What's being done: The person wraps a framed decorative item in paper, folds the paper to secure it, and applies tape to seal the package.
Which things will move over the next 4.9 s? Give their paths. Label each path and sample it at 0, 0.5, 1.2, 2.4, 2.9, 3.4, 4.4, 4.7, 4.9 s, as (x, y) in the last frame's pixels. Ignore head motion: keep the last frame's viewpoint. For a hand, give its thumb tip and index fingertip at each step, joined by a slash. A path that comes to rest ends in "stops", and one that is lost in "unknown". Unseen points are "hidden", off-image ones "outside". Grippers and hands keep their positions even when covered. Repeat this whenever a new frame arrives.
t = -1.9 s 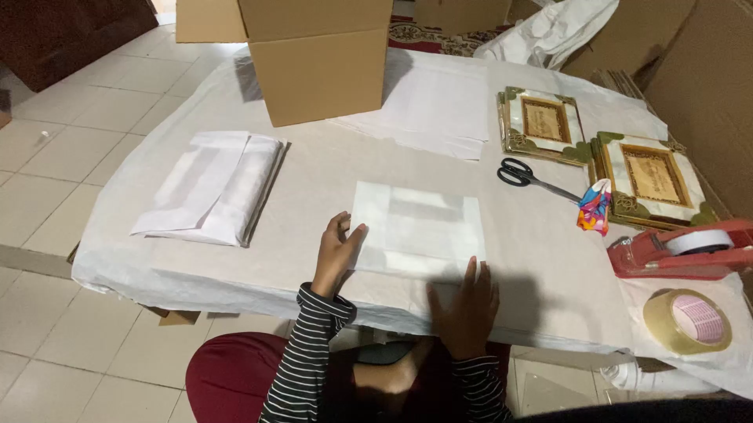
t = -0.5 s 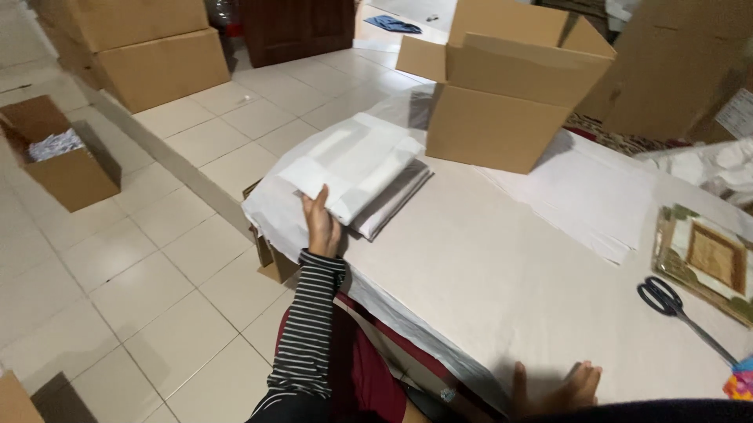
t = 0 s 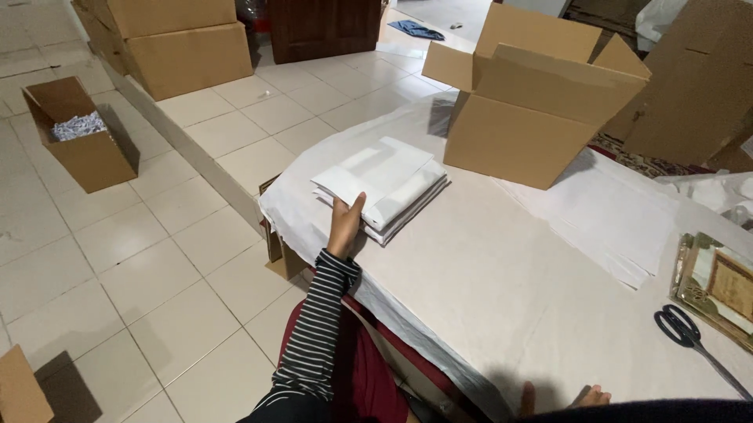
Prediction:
white wrapping paper sheet: (600, 214) (600, 214) (600, 214) (605, 194) (603, 194) (605, 202) (582, 236) (575, 241) (571, 242)
left hand: (361, 192)/(350, 192) (375, 217)/(360, 215) (538, 262)/(529, 237) (546, 211)/(539, 200) (545, 210)/(532, 201) (544, 209)/(532, 201) (507, 204)/(522, 189) (504, 203)/(521, 187) (487, 201)/(518, 179)

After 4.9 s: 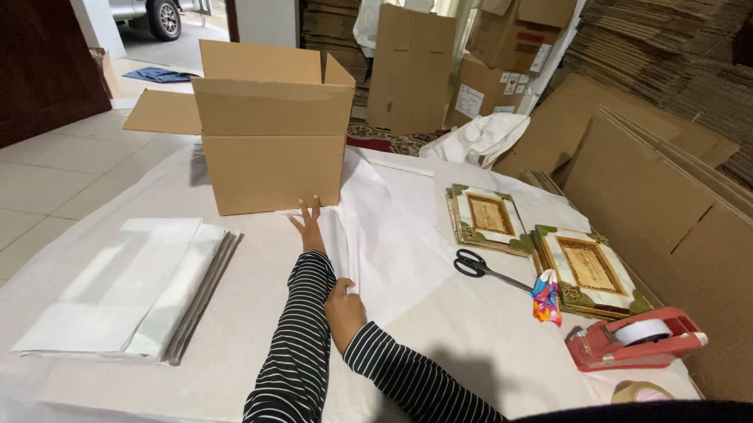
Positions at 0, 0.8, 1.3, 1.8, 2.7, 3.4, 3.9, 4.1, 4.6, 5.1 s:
white wrapping paper sheet: (386, 241) (376, 263) (371, 282) (372, 287) (374, 318) (391, 329) (396, 311) stops
black-handled scissors: (487, 271) (487, 271) (487, 271) (487, 271) (487, 271) (487, 271) (490, 272) (489, 271) (524, 279) (529, 284)
left hand: (305, 234)/(321, 201) (308, 209)/(287, 191) (295, 208)/(289, 199) (285, 213)/(283, 210) (314, 243)/(304, 229) (327, 263)/(334, 246) (327, 263)/(334, 238) (321, 259)/(325, 229) (329, 272)/(337, 238) (351, 269)/(339, 244)
right hand: (341, 297)/(343, 287) (327, 350)/(316, 322) (397, 251)/(406, 229) (398, 259)/(409, 241) (423, 286)/(441, 271) (461, 297)/(477, 287) (462, 269)/(481, 258) (452, 266)/(480, 252) (492, 267)/(526, 268) (505, 273)/(540, 265)

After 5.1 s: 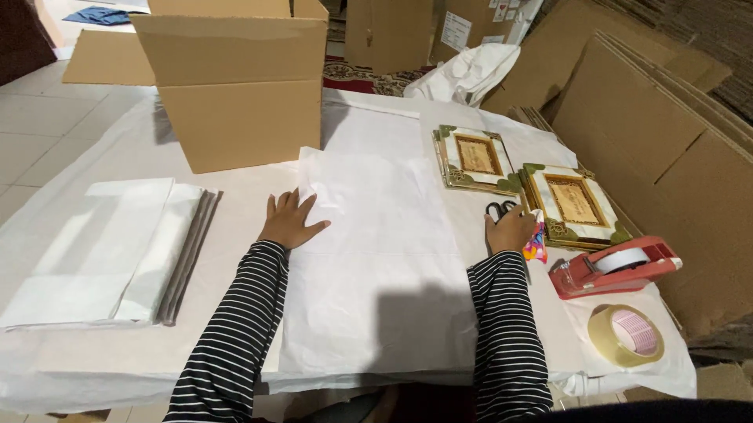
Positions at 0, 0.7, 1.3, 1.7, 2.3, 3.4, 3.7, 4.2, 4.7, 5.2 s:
black-handled scissors: (509, 227) (717, 250) outside (723, 237) (696, 227) (711, 230) stops
green-cornered decorative picture frame: (478, 156) (478, 156) (478, 156) (478, 156) (478, 156) (478, 156) (475, 157) (486, 160) (403, 184) (371, 237)
left hand: (327, 224)/(313, 198) (329, 226)/(317, 202) (329, 224)/(317, 200) (331, 222)/(318, 198) (328, 220)/(317, 198) (325, 222)/(312, 198) (323, 220)/(309, 196) (323, 219)/(308, 194) (320, 218)/(306, 195) (311, 215)/(307, 197)
right hand: (486, 216)/(521, 207) (743, 242)/(752, 246) outside (713, 216)/(726, 225) (682, 227)/(700, 238) (482, 180)/(500, 183) (485, 175)/(495, 178) (498, 182)/(512, 190) (450, 195)/(462, 193) (421, 234)/(425, 227)

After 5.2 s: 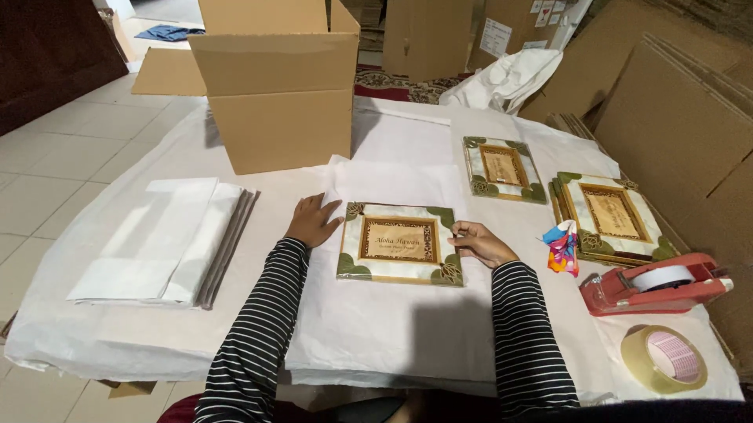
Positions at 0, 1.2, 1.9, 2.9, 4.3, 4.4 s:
white wrapping paper sheet: (394, 294) (394, 294) (394, 294) (404, 281) (406, 270) (407, 269)
left hand: (343, 219)/(340, 202) (383, 271)/(380, 220) (383, 285)/(391, 231) (384, 287)/(388, 231) (475, 374)/(477, 368) (473, 372)/(478, 365)
right hand: (449, 241)/(454, 234) (471, 243)/(481, 235) (466, 249)/(469, 232) (446, 232)/(444, 212) (438, 207)/(439, 192) (439, 203)/(438, 189)

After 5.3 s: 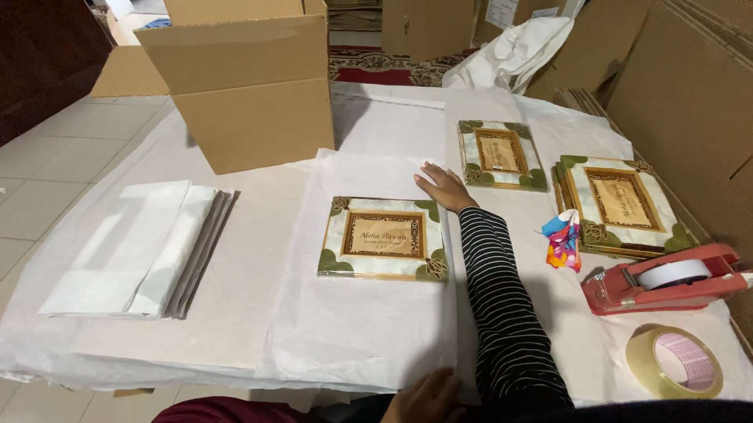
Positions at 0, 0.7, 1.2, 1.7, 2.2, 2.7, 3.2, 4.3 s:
left hand: (464, 401)/(458, 378) (460, 322)/(458, 312) (443, 324)/(447, 287) (440, 328)/(446, 295) (423, 344)/(431, 322) (443, 360)/(455, 301) (453, 379)/(444, 321) (317, 290)/(301, 247)
right hand: (416, 178)/(420, 168) (418, 179)/(421, 169) (420, 176)/(421, 169) (418, 179)/(420, 169) (417, 178)/(419, 169) (414, 179)/(418, 169) (422, 172)/(421, 168) (408, 225)/(424, 204)

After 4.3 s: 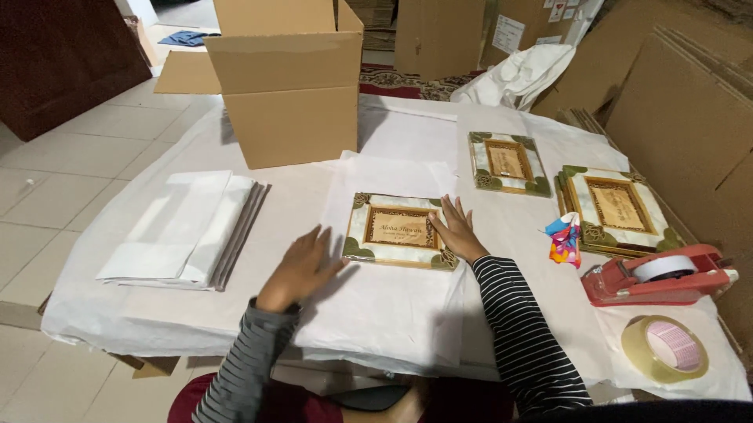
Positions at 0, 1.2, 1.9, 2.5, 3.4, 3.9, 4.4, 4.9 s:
left hand: (348, 264)/(333, 229) (337, 223)/(323, 224) (349, 225)/(339, 187) (355, 201)/(355, 181) (378, 178)/(367, 155) (380, 199)/(371, 183) (381, 191)/(367, 172) (383, 184)/(370, 172)
right hand: (427, 215)/(440, 199) (420, 223)/(436, 200) stops

